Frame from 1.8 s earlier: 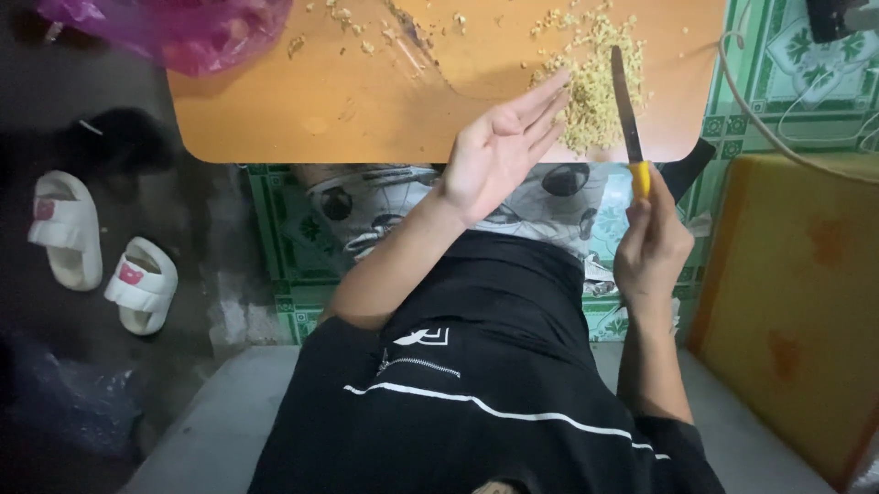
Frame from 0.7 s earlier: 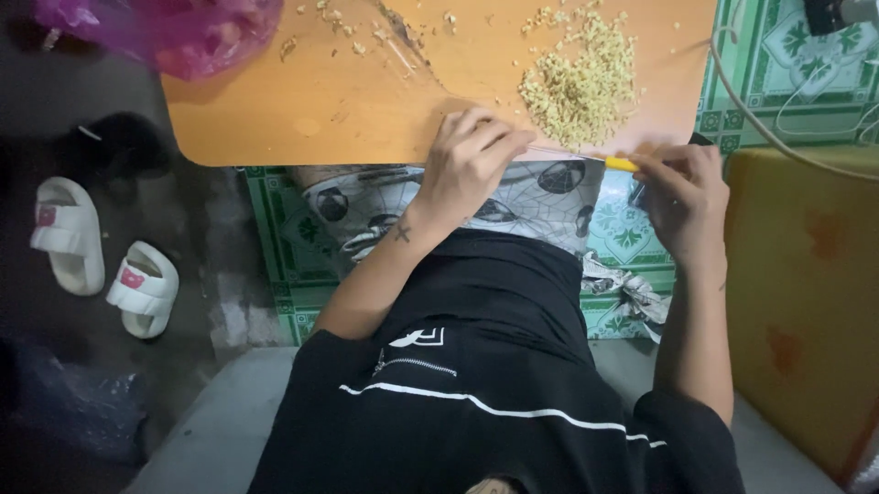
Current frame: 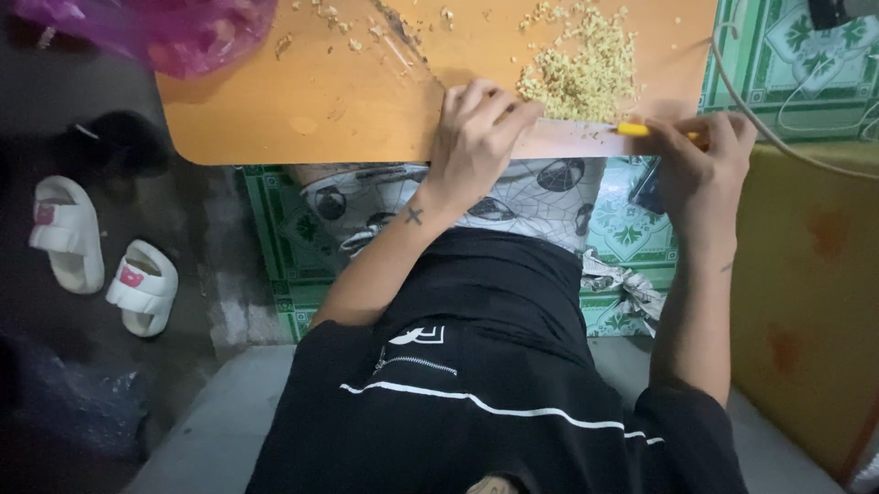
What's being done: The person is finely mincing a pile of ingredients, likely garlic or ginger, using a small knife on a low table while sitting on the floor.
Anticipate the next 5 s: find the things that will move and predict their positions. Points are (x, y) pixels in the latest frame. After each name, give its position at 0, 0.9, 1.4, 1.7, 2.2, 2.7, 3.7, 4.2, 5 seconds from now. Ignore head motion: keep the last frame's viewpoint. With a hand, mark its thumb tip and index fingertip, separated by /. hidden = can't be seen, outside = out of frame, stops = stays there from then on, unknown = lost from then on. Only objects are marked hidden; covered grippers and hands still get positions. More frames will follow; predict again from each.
small knife with yellow handle: (611, 128) (533, 158) (564, 108) (514, 120) (587, 92) (569, 70) (626, 129) (643, 141) (621, 126)
pile of minced pale yellow ginger: (581, 80) (584, 74) (593, 72) (593, 72) (614, 67) (609, 65) stops
left hand: (532, 112)/(540, 105) (430, 103)/(439, 85) (426, 104)/(435, 84) (428, 104)/(436, 83) (426, 102)/(436, 83) (428, 103)/(437, 83) (424, 100)/(435, 82) (562, 153)/(565, 133) (532, 109)/(533, 110)
right hand: (653, 129)/(647, 119) (564, 203)/(569, 173) (577, 173)/(582, 126) (532, 181)/(537, 132) (581, 170)/(598, 116) (568, 143)/(584, 88) (663, 193)/(662, 137) (685, 150)/(677, 137) (664, 137)/(655, 116)

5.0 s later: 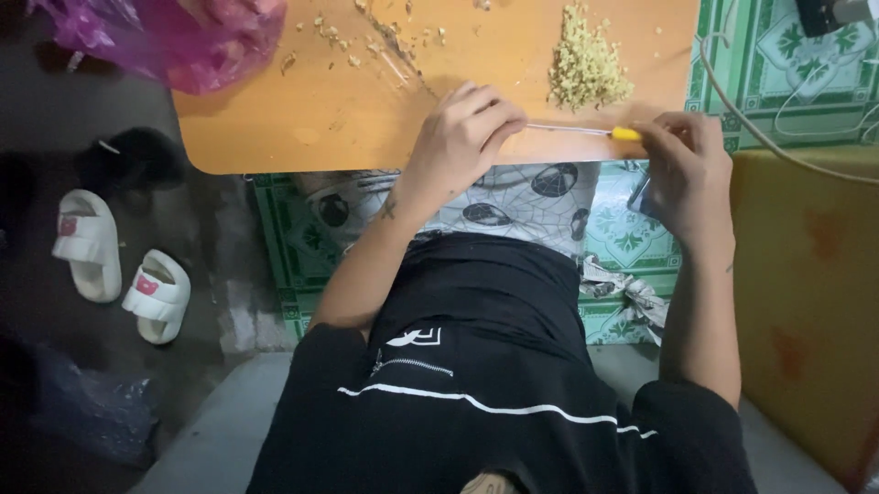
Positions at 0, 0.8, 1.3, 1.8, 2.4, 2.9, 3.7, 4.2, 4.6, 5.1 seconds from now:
small knife with yellow handle: (604, 132) (636, 87) (649, 89) (639, 101) (617, 109) (621, 101) (619, 80) (611, 69) (625, 56) (622, 32)
left hand: (517, 118)/(517, 119) (543, 70)/(547, 71) (525, 78)/(532, 67) (511, 90)/(522, 82) (509, 91)/(519, 83) (505, 94)/(516, 84) (500, 95)/(510, 87) stops
right hand: (648, 141)/(638, 121) (665, 87)/(670, 83) (670, 104)/(664, 88) (658, 117)/(665, 103) (640, 116)/(646, 112) (644, 114)/(652, 107) (641, 92)/(644, 87) (630, 77)/(643, 79) (649, 76)/(643, 63) (656, 35)/(657, 31)

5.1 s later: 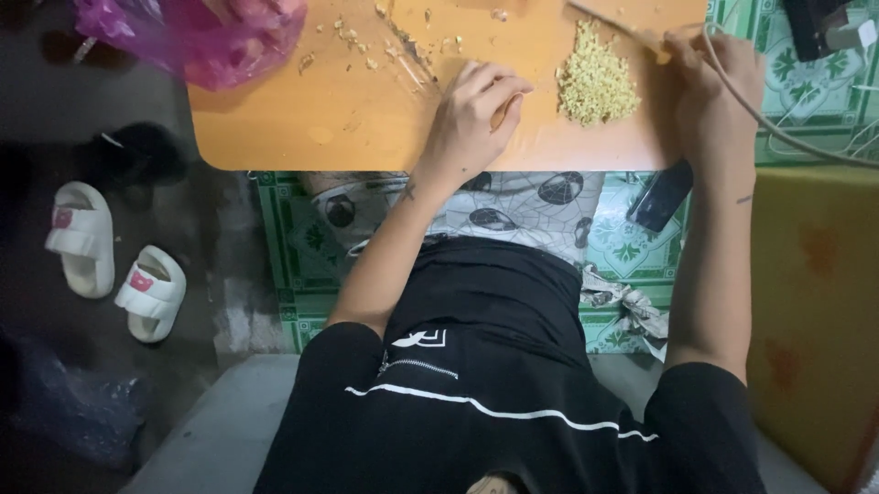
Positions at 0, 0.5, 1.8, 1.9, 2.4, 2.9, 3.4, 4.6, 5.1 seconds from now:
small knife with yellow handle: (643, 41) (686, 22) (648, 87) (663, 76) (648, 73) (634, 69) (637, 101) (648, 117) (647, 112)
left hand: (516, 97)/(527, 90) (518, 98)/(527, 92) (516, 97)/(525, 91) (515, 97)/(526, 84) (517, 94)/(532, 49) (550, 110)/(558, 49) (545, 104)/(561, 83) (549, 111)/(561, 103) (556, 107)/(567, 100)
right hand: (677, 46)/(677, 41) (711, 37)/(705, 22) (670, 101)/(667, 115) (672, 107)/(679, 82) (667, 101)/(665, 78) (651, 75)/(649, 68) (672, 102)/(665, 96) (698, 117)/(696, 114) (690, 109)/(683, 108)

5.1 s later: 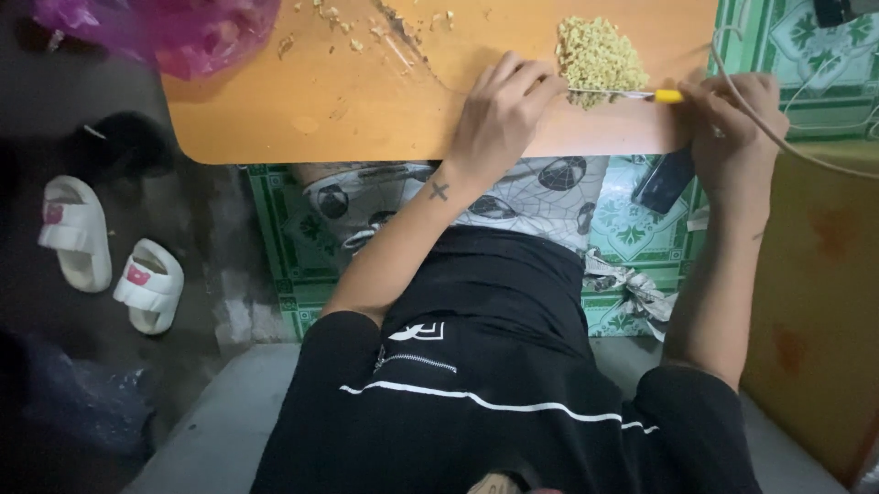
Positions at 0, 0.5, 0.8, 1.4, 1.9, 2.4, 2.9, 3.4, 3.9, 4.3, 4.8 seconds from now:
small knife with yellow handle: (646, 95) (639, 104) (638, 105) (640, 91) (637, 99) (641, 98) (640, 101) (634, 112) (640, 106) (625, 121) (623, 121)
right hand: (690, 91)/(683, 89) (680, 102)/(675, 93) (683, 111)/(674, 102) (679, 87)/(676, 80) (673, 100)/(670, 86) (681, 99)/(677, 92) (685, 96)/(678, 94) (677, 116)/(667, 119) (686, 106)/(675, 111) (659, 129)/(657, 124) (660, 136)/(656, 127)

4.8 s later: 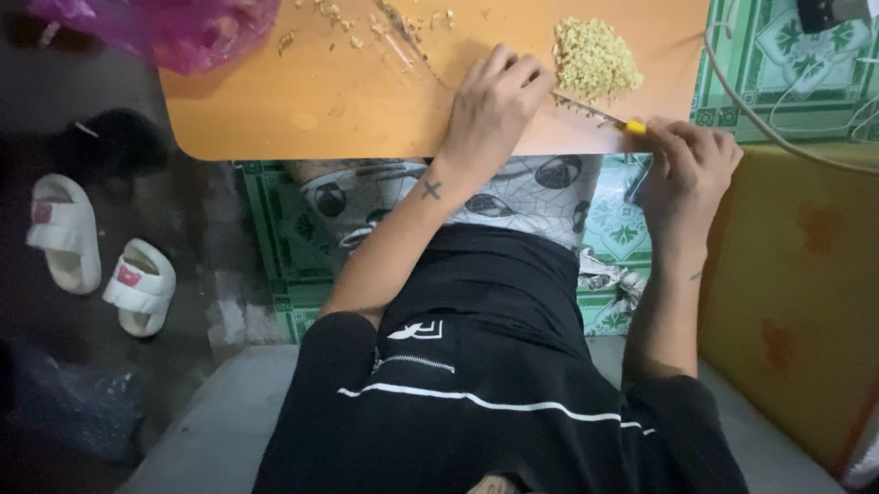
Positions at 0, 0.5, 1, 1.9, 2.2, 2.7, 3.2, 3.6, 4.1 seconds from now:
small knife with yellow handle: (619, 122) (631, 85) (634, 90) (627, 99) (630, 92) (632, 81) (630, 61) (633, 67) (637, 52)
left hand: (533, 88)/(546, 82) (528, 79)/(542, 76) (533, 79)/(544, 78) (560, 114)/(555, 58) (561, 111)/(555, 57) (562, 119)/(556, 57) (572, 106)/(552, 36) stops
right hand: (655, 137)/(652, 128) (674, 77)/(666, 76) (676, 77)/(669, 84) (667, 99)/(654, 100) (666, 83)/(663, 87) (667, 77)/(660, 76) (667, 59)/(660, 49) (670, 69)/(659, 60) (672, 47)/(660, 42)

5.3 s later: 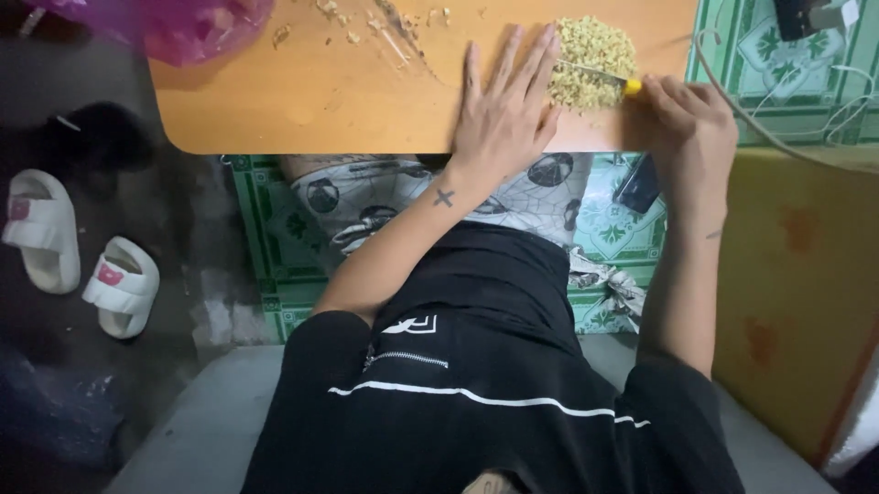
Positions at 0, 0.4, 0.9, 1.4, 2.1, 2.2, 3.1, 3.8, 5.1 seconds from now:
small knife with yellow handle: (617, 81) (610, 97) (609, 104) (588, 122) (566, 115) (563, 114) (541, 126) (554, 127) (575, 118)
left hand: (559, 105)/(553, 40) (559, 106)/(553, 42) (561, 106)/(547, 40) (541, 113)/(550, 41) (511, 101)/(552, 55) (510, 102)/(553, 55) (517, 103)/(540, 54) (508, 100)/(540, 50) (519, 111)/(547, 48)
right hand: (655, 97)/(646, 77) (644, 122)/(637, 97) (644, 127)/(639, 107) (610, 164)/(602, 113) (573, 180)/(583, 112) (569, 183)/(581, 115) (541, 194)/(555, 141) (554, 183)/(569, 130) (605, 168)/(595, 113)

